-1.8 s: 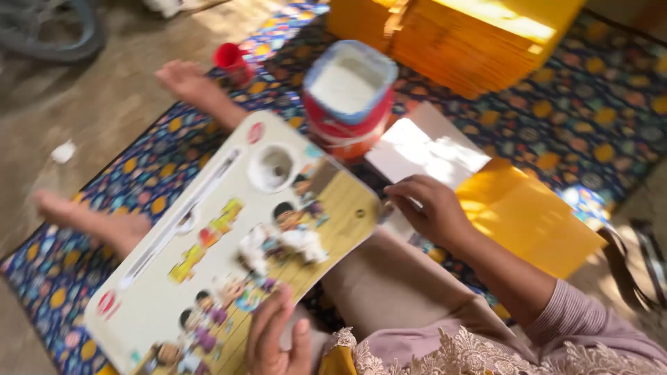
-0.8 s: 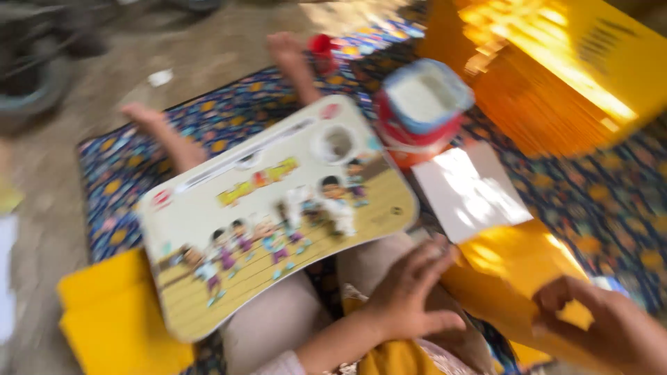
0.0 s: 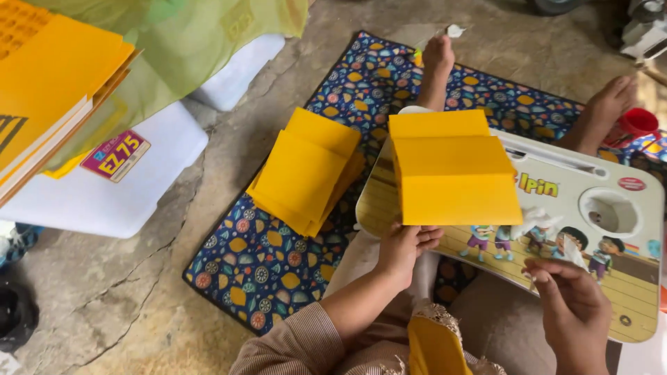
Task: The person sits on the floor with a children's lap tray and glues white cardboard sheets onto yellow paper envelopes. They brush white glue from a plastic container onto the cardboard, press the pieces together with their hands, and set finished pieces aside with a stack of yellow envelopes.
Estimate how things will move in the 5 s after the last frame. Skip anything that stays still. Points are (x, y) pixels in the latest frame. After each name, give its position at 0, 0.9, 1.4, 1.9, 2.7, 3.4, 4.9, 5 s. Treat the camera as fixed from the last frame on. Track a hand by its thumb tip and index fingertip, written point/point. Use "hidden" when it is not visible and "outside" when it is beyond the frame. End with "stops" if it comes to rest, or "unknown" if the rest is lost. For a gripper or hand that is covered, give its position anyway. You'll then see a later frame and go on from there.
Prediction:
yellow folded paper box with white inside: (453, 170) (453, 152) (482, 156) (488, 155) (446, 169) (498, 165) (485, 166) (467, 192)
white-grey cardboard sheet: outside outside outside outside outside outside (608, 256) (506, 159)
left hand: (421, 219)/(428, 216) (419, 197)/(401, 174) (436, 163)/(442, 167) (475, 162)/(471, 129) (407, 175)/(416, 164) (423, 183)/(432, 170) (402, 160)/(410, 136) (383, 158)/(393, 132)
right hand: (541, 278)/(544, 268) (492, 203)/(508, 184) (564, 220)/(554, 193) (565, 237)/(475, 239) (438, 264)/(429, 229) (549, 256)/(563, 231) outside (622, 183)/(624, 172)

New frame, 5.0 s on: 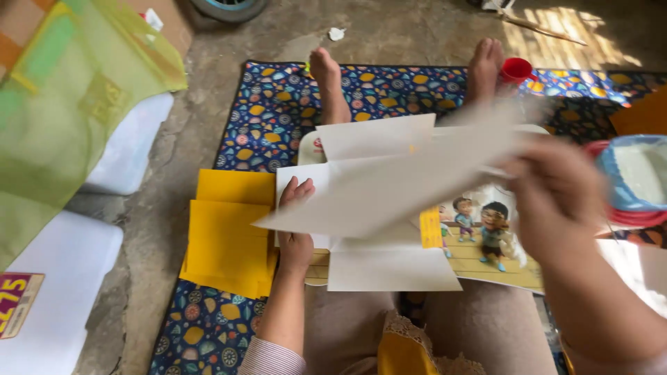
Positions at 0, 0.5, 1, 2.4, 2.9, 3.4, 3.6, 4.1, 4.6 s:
yellow folded paper box with white inside: (375, 234) (360, 210) (376, 204) (379, 205) (383, 202) (384, 202) (382, 205) (374, 208) (380, 210)
white-grey cardboard sheet: (401, 182) (350, 208) (372, 200) (376, 199) (382, 196) (383, 196) (382, 198) (380, 199) (388, 204)
left hand: (295, 210)/(296, 179) (340, 216)/(330, 192) (348, 226)/(348, 199) (340, 222)/(346, 203) (342, 222)/(349, 202) (343, 221)/(350, 202) (342, 219)/(349, 205) (410, 203)/(413, 189) (412, 204)/(414, 188)
right hand: (510, 174)/(507, 165) (369, 207)/(353, 187) (416, 229)/(417, 190) (418, 228)/(418, 203) (420, 226)/(421, 201) (421, 225)/(422, 201) (421, 227)/(423, 202) (417, 231)/(423, 209) (639, 237)/(608, 237)

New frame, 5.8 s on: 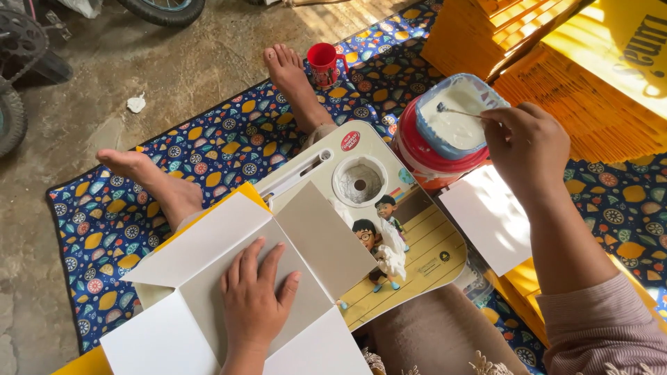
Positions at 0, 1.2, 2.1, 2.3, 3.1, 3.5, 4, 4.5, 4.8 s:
yellow folded paper box with white inside: (255, 297) (245, 297) (241, 302) (244, 300) (242, 296) stops
white-grey cardboard sheet: (253, 294) (244, 292) (239, 297) (242, 294) stops
thin glue applicator stick: (464, 112) (349, 217) (339, 288) (338, 295) (377, 262) (340, 297) (380, 261) (359, 238) (344, 216)
left hand: (297, 274)/(279, 246) (290, 270)/(274, 244) (281, 268)/(278, 242) (281, 268)/(277, 242) (283, 267)/(280, 241) stops
right hand: (493, 123)/(485, 116) (393, 227)/(387, 220) (378, 289)/(374, 286) (377, 293)/(371, 293) (415, 268)/(411, 269) (377, 299)/(373, 298) (419, 266)/(415, 267) (395, 241)/(391, 242) (379, 217)/(376, 218)

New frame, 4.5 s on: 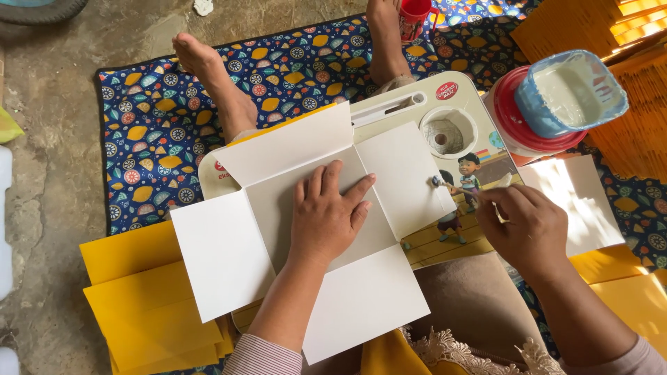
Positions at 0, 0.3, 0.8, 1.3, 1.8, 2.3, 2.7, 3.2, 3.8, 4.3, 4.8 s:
thin glue applicator stick: (456, 187) (447, 162) (437, 159) (412, 172) (416, 172) (415, 201) (433, 251) (412, 213) (376, 146) (371, 154) (391, 179)
left hand: (367, 200)/(368, 174) (367, 200)/(368, 174) (366, 201)/(368, 175) (370, 201)/(372, 178) (371, 202)/(374, 178) (373, 204)/(360, 173) (370, 204)/(357, 172) (369, 203)/(354, 170) (367, 204)/(354, 176) (367, 203)/(354, 175) (362, 203)/(349, 173)
right hand: (488, 201)/(487, 200) (478, 173)/(477, 173) (465, 176)/(464, 172) (443, 177)/(438, 178) (444, 177)/(440, 178) (446, 209)/(443, 213) (466, 257)/(466, 256) (446, 220)/(443, 218) (402, 149)/(400, 152) (400, 160)/(394, 159) (423, 188)/(419, 185)

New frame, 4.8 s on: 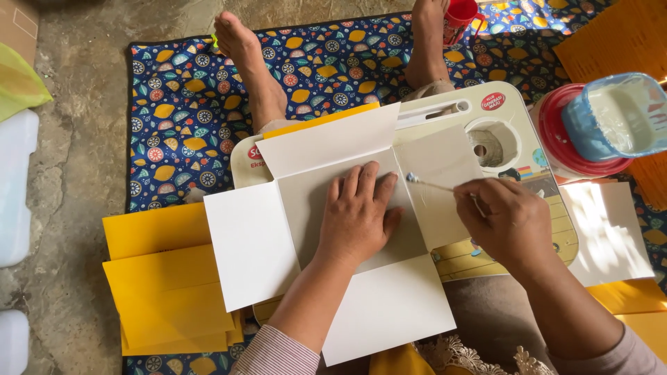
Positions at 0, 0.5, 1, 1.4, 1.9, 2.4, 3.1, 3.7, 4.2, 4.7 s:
thin glue applicator stick: (432, 184) (434, 183) (452, 219) (446, 217) (449, 225) (445, 226) (455, 226) (456, 241) (463, 240) (470, 254)
right hand: (466, 197)/(463, 194) (466, 197)/(464, 195) (487, 232)/(485, 226) (483, 228)/(479, 228) (484, 233)/(483, 231) (480, 236)/(479, 233) (492, 234)/(492, 233) (495, 251)/(490, 247) (499, 251)/(496, 249) (506, 263)/(503, 258)

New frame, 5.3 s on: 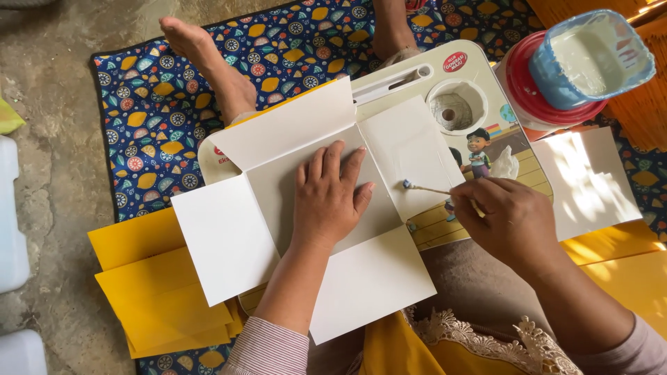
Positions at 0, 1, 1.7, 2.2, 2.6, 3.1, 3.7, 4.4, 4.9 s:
yellow folded paper box with white inside: (321, 198) (324, 199) (324, 199) (324, 197) (324, 197) (325, 199) (324, 209) (329, 205) (336, 203)
white-grey cardboard sheet: (321, 196) (325, 195) (324, 195) (324, 193) (325, 195) (325, 196) (324, 206) (329, 203) (336, 202)
thin glue applicator stick: (428, 189) (452, 203) (469, 179) (463, 166) (467, 173) (469, 171) (538, 165) (572, 105) (565, 107)
right hand: (465, 196)/(463, 194) (488, 213)/(484, 215) (505, 189)/(504, 189) (497, 181)/(494, 176) (503, 185)/(504, 183) (504, 184)/(503, 180) (578, 181)/(583, 178) (594, 133)/(601, 120) (587, 131)/(609, 120)

